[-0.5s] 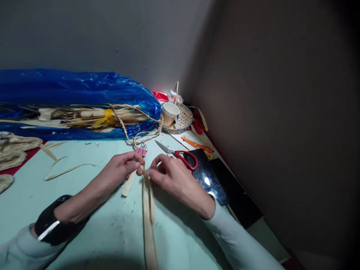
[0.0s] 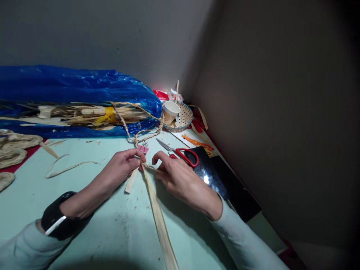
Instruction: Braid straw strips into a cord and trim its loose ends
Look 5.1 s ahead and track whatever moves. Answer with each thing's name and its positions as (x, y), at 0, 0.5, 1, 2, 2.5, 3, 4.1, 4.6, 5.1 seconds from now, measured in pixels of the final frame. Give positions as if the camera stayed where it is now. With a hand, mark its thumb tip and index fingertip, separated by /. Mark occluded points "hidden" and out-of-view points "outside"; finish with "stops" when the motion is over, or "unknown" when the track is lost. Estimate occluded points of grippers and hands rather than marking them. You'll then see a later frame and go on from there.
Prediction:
braided straw cord with loose ends: (142, 165) (144, 164) (144, 165) (140, 166) (142, 158) (142, 160) (144, 158) (141, 156) (139, 155)
long flat straw strip: (159, 219) (165, 209) (161, 202) (148, 209) (134, 192) (137, 192) (146, 191) (144, 196) (173, 163)
left hand: (148, 157)/(148, 159) (149, 157)/(149, 157) (148, 160)/(148, 163) (148, 160)/(144, 169) (147, 157)/(145, 149) (147, 163)/(141, 152) unknown
right hand: (161, 174)/(154, 167) (150, 178)/(150, 182) (144, 167)/(149, 175) (147, 179)/(147, 185) (150, 163)/(144, 164) (144, 159)/(142, 165) (146, 162)/(146, 168) (141, 168)/(141, 161) (175, 167)/(168, 151)

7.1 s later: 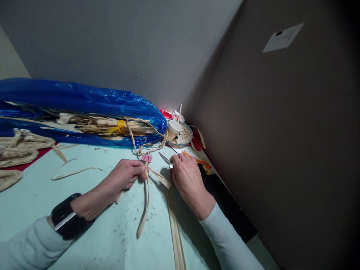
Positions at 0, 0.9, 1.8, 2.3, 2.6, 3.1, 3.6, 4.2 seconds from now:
left hand: (150, 167)/(149, 169) (152, 168)/(152, 168) (149, 169)/(145, 169) (150, 175)/(145, 175) (153, 190)/(150, 182) (151, 169)/(149, 169) (151, 170)/(148, 167) (151, 170)/(150, 166)
right hand: (176, 165)/(170, 166) (153, 166)/(150, 168) (144, 170)/(147, 167) (144, 167)/(147, 167) (142, 170)/(145, 166) (141, 171)/(142, 168) (145, 172)/(149, 174) (149, 180)/(144, 179)

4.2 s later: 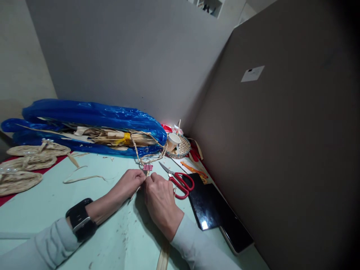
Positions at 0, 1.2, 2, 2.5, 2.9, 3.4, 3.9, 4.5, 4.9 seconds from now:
long flat straw strip: (164, 254) (164, 254) (164, 254) (164, 254) (164, 254) (164, 254) (164, 254) (164, 254) (173, 241)
left hand: (152, 177)/(151, 174) (149, 181)/(146, 178) (153, 181)/(151, 179) (152, 179)/(150, 177) (148, 179)/(148, 177) (152, 182)/(151, 182) (151, 182)/(150, 182) stops
right hand: (149, 185)/(145, 186) (144, 177)/(147, 174) (144, 180)/(144, 178) (153, 184)/(151, 191) (144, 192)/(143, 195) (142, 182)/(145, 181) (146, 182)/(148, 182) (176, 182)/(176, 188) (175, 195)/(170, 193)

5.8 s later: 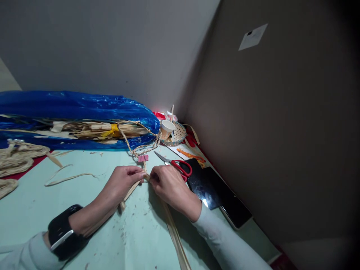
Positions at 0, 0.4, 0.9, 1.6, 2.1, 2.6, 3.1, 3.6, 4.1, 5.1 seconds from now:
long flat straw strip: (172, 225) (167, 226) (149, 228) (165, 221) (156, 226) (149, 231) (151, 230) (151, 228) (160, 231) (177, 261)
left hand: (148, 170)/(147, 167) (150, 170)/(149, 168) (149, 170)/(148, 170) (151, 170)/(150, 168) (149, 173)/(146, 171) (145, 174)/(141, 174) (146, 184)/(145, 179) (148, 190)/(148, 197) (154, 173)/(152, 172) (152, 167)/(150, 164)
right hand: (155, 179)/(152, 184) (149, 179)/(150, 184) (148, 181)/(153, 184) (145, 177)/(141, 185) (139, 174)/(142, 173) (140, 171)/(142, 180) (139, 172)/(141, 171) (140, 173)/(141, 171) (148, 174)/(149, 177) (151, 188)/(145, 183)

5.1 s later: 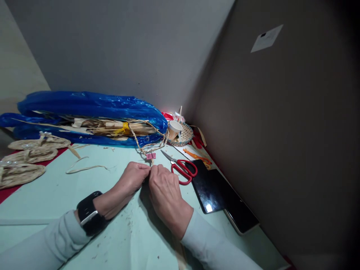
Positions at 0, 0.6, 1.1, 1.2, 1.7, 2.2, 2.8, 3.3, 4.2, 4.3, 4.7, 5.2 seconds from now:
long flat straw strip: (179, 251) (140, 223) (144, 222) (144, 221) (145, 222) (135, 239) (119, 222) (125, 226) (119, 229) (118, 229) (104, 235) (123, 229)
left hand: (158, 165)/(157, 161) (155, 168)/(155, 167) (155, 169)/(155, 168) (154, 169)/(153, 167) (150, 173)/(146, 176) (153, 190)/(153, 187) (159, 170)/(159, 171) (156, 171)/(155, 171) (152, 172)/(154, 173) (152, 172)/(153, 173) (150, 177)/(146, 180) (154, 194)/(152, 191)
right hand: (157, 183)/(151, 178) (157, 167)/(155, 177) (146, 170)/(150, 176) (146, 171)/(149, 175) (145, 171)/(147, 172) (148, 169)/(147, 170) (149, 170)/(148, 177) (156, 182)/(152, 185) (147, 171)/(146, 174) (147, 172)/(147, 175) (145, 172)/(150, 180) (145, 170)/(148, 180)

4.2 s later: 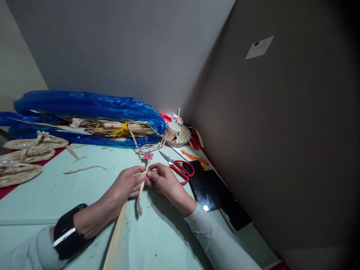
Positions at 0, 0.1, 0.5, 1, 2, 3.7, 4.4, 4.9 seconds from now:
long flat straw strip: (117, 229) (117, 229) (102, 235) (122, 229) (153, 219) (150, 206) (151, 202) (150, 198)
left hand: (151, 172)/(152, 174) (150, 172)/(151, 173) (148, 177)/(144, 181) (152, 194)/(150, 191) (152, 173)/(151, 176) (150, 172)/(147, 175) (154, 173)/(152, 169) (155, 173)/(153, 168)
right hand: (146, 171)/(145, 175) (146, 172)/(145, 176) (144, 172)/(148, 180) (144, 170)/(146, 180) (148, 176)/(149, 183) (153, 183)/(152, 180) (147, 186)/(149, 177) (148, 186)/(150, 177)

